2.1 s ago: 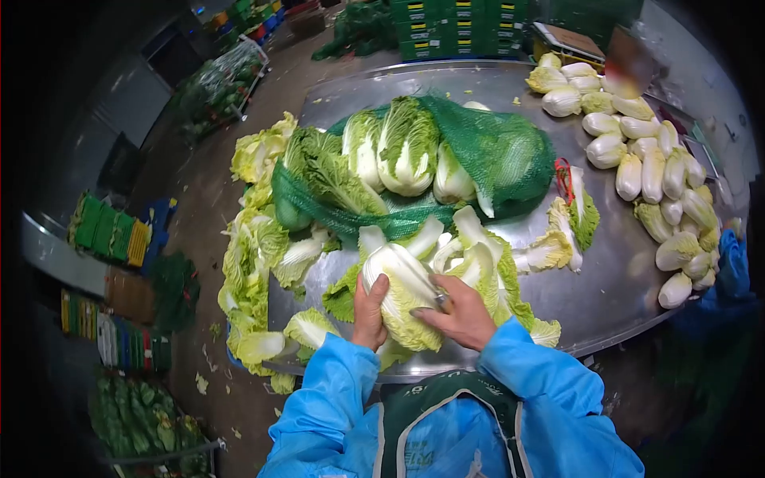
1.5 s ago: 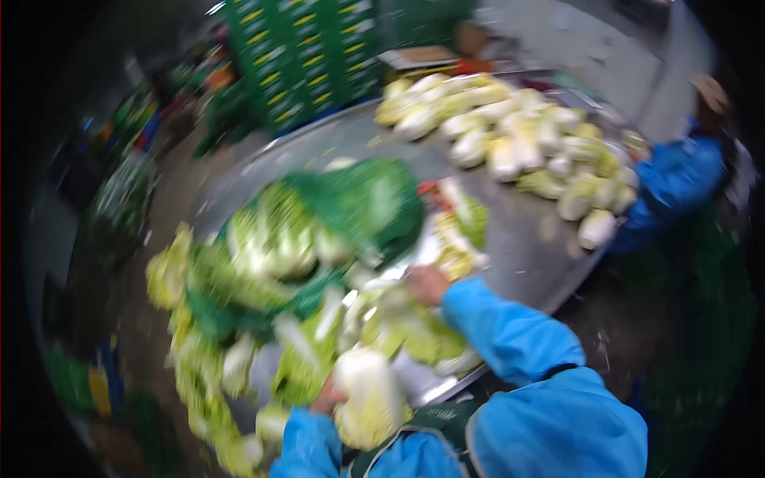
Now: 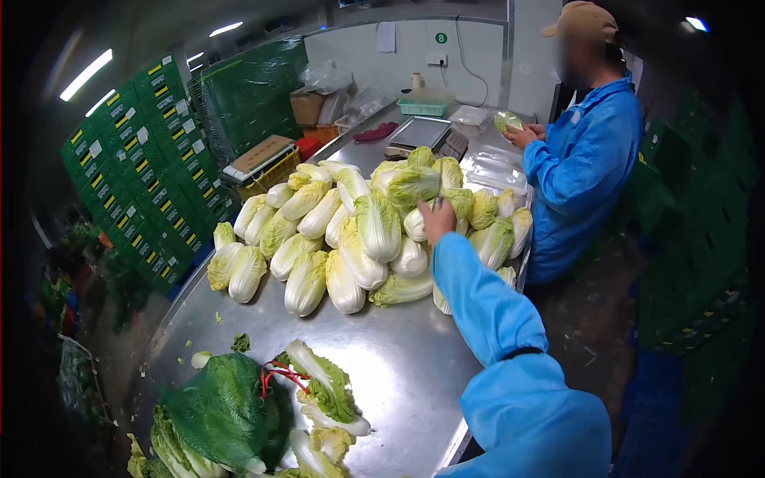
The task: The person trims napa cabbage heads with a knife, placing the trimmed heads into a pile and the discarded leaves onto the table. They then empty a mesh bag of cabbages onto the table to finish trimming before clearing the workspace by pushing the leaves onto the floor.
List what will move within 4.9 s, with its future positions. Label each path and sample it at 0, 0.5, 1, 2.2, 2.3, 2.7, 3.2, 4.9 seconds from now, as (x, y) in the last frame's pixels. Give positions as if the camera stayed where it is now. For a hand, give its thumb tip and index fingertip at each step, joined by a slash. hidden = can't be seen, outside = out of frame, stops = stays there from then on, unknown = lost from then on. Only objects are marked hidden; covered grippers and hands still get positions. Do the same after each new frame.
curved knife: (438, 204) (394, 357) (380, 385) (384, 400) (380, 402) (374, 416) (402, 426) (249, 466)
pale green napa cabbage: (412, 188) (435, 214) stops
large leafy napa cabbage: (222, 453) (222, 453) (222, 453) hidden hidden outside outside outside
left hand: outside/(292, 477) outside outside (261, 450)/(245, 437) (292, 462)/(277, 448) outside/(307, 469) outside/(256, 471) outside
right hand: (420, 200)/(432, 198) (388, 365)/(390, 359) (377, 410)/(378, 406) (383, 426)/(383, 423) (381, 430)/(380, 426) (379, 443)/(378, 440) (400, 454)/(400, 448) outside/(265, 475)

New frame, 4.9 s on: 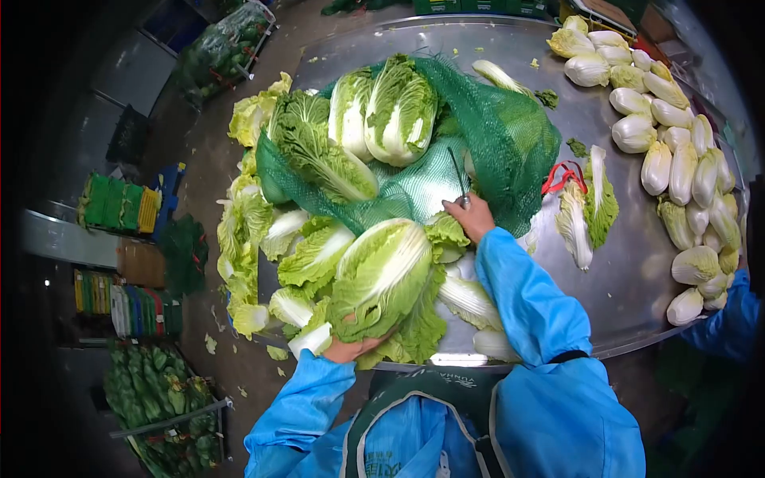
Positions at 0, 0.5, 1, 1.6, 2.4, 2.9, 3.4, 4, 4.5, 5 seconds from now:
curved knife: (460, 182) (426, 196) (466, 227) (436, 257) (433, 288) (430, 255) (433, 219) (533, 210) (671, 239) (724, 255)
large leafy napa cabbage: (382, 277) (395, 254) (403, 250) (387, 276) (390, 277) (356, 286) (377, 276) (396, 213) (527, 227) (717, 219)
left hand: (382, 313)/(385, 283) (417, 280)/(391, 235) (417, 291)/(393, 229) (391, 303)/(370, 255) (398, 301)/(374, 254) (336, 286)/(354, 265) (362, 256)/(397, 241) (374, 228)/(396, 218) (472, 245)/(478, 217) (499, 301)/(498, 265)
right hand: (447, 207)/(459, 203) (421, 206)/(428, 189) (464, 237)/(469, 230) (446, 289)/(455, 281) (439, 291)/(446, 285) (439, 278)/(435, 264) (446, 250)/(432, 243) (501, 267)/(520, 226) (560, 239)/(536, 222) (725, 249)/(719, 243)

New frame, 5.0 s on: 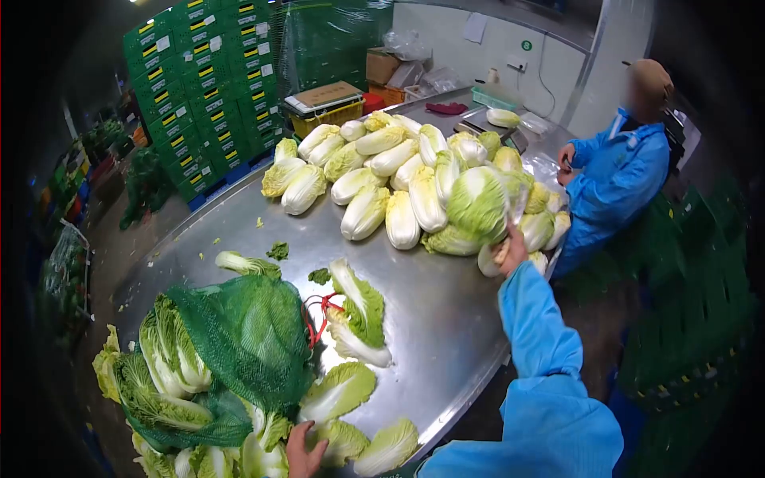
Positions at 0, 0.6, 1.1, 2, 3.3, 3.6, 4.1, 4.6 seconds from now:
curved knife: (510, 221) (400, 241) (281, 309) hidden (410, 310) (394, 307) outside (313, 468)
large leafy napa cabbage: (480, 203) (501, 164) (501, 164) (501, 164) (501, 164) (501, 164) hidden hidden
long green napa cabbage: (165, 407) (165, 407) (165, 407) (148, 412) (338, 358) (339, 359) (315, 412) (318, 411)
green mesh bag: (245, 344) (245, 344) (245, 344) (227, 336) (239, 354) stops
bunch of green outer cabbage leaves: hidden hidden hidden hidden (255, 314) (264, 424) (289, 455) (289, 455)
heap of pale cabbage leaves: (323, 424) (295, 450) outside (209, 473) hidden hidden hidden hidden
left hand: (329, 445)/(310, 422) (311, 460)/(289, 440) outside (147, 412)/(129, 404) (265, 328)/(269, 317) (253, 431)/(244, 416) (280, 419)/(276, 394) (317, 433)/(326, 402)
right hand: (505, 217)/(496, 219) (388, 265)/(390, 263) (277, 347)/(281, 335) (252, 335)/(246, 313) (390, 321)/(388, 324) (372, 332)/(372, 335) outside/(322, 475) (400, 460)/(397, 445)

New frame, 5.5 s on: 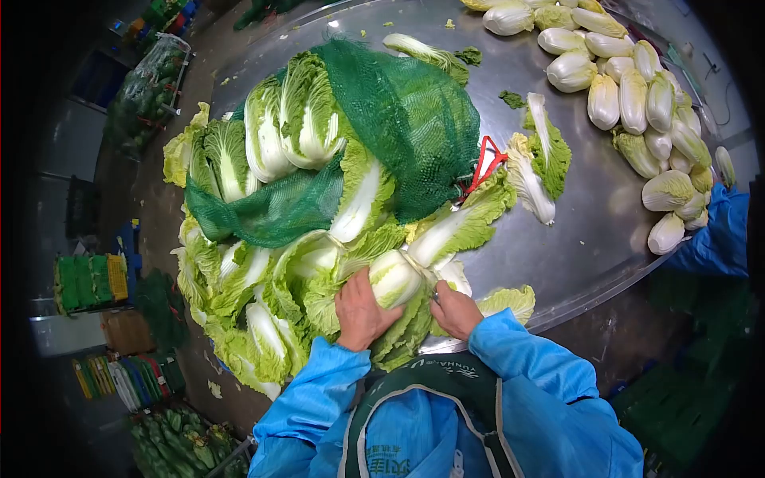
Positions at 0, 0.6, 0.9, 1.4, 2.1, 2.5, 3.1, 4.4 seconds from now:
curved knife: (422, 275) (434, 248) (406, 225) (403, 266) (362, 240) (369, 236) (395, 231) (405, 234)
long green napa cabbage: (390, 284) (352, 286) (380, 300) (376, 298) (360, 306) (369, 314) (363, 312) (367, 290)
left hand: (398, 306)/(366, 267) (363, 316)/(346, 265) (378, 303)/(366, 264) (367, 281)/(351, 264) (352, 292)/(334, 266) (362, 301)/(346, 267) (327, 282)/(352, 261) (332, 265)/(362, 246)
right hand: (432, 302)/(441, 295) (425, 289)/(431, 268) (388, 274)/(396, 257) (407, 298)/(406, 266) (382, 282)/(384, 236) (406, 263)/(392, 227) (384, 282)/(390, 256) (393, 286)/(398, 265)

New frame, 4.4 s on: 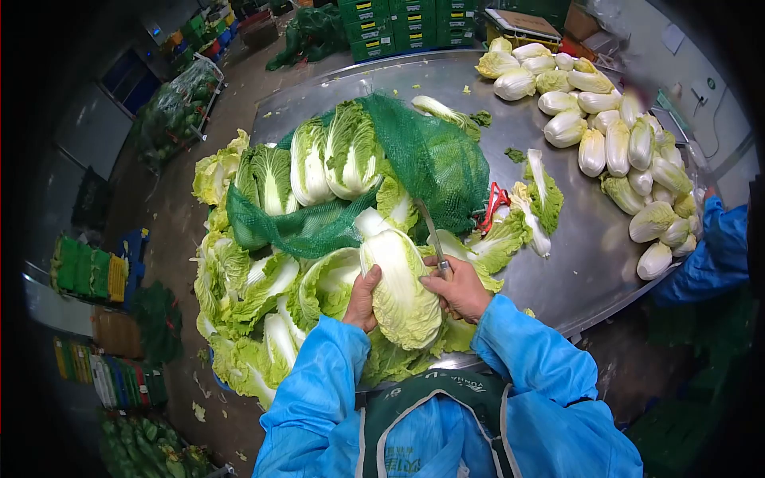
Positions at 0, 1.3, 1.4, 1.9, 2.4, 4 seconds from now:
curved knife: (434, 241) (681, 172) (687, 170) (456, 157) (498, 140) hidden
long green napa cabbage: (399, 287) (677, 158) (673, 148) hidden hidden hidden
yellow-hearted napa cabbage: (452, 165) (452, 165) (452, 165) (452, 165) (423, 192) (377, 242)
green mesh bag: (424, 171) (424, 171) (424, 171) (434, 154) (457, 179) (416, 163)
left hand: (371, 265)/(392, 259) (499, 189)/(493, 182) (447, 164)/(443, 157) (486, 231)/(483, 214) (442, 168)/(438, 154) (387, 288)/(362, 254)
right hand: (423, 281)/(425, 270) (683, 171)/(673, 171) (675, 160)/(668, 164) (456, 160)/(459, 150) (485, 146)/(495, 143) (475, 197)/(476, 191)

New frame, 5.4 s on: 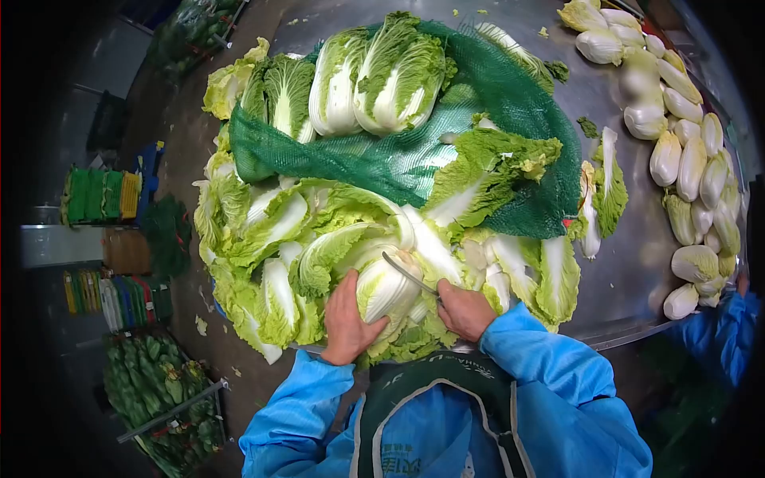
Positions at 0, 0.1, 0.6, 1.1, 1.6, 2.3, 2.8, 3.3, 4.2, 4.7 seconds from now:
curved knife: (412, 277) (409, 272) (410, 247) (415, 213) (469, 172) (378, 231) (448, 202) (451, 213) (643, 269) hidden
yellow-hearted napa cabbage: (385, 287) (386, 285) (388, 284) (403, 266) (372, 292) (367, 262) (358, 249) (372, 223) (571, 193) (738, 205)
left hand: (383, 320)/(354, 272) (382, 318)/(354, 270) (373, 317)/(345, 273) (395, 326)/(340, 263) (350, 330)/(322, 293) (320, 333)/(318, 281) (291, 303)/(347, 263) (326, 299)/(357, 248) (623, 276)/(603, 213) (562, 242)/(552, 216)
right hand: (439, 305)/(444, 295) (437, 302)/(441, 290) (429, 265)/(425, 254) (403, 282)/(412, 248) (434, 187)/(445, 172) (364, 279)/(373, 283) (420, 259)/(424, 246) (411, 270)/(413, 252) (627, 285)/(615, 264) (745, 237)/(735, 229)

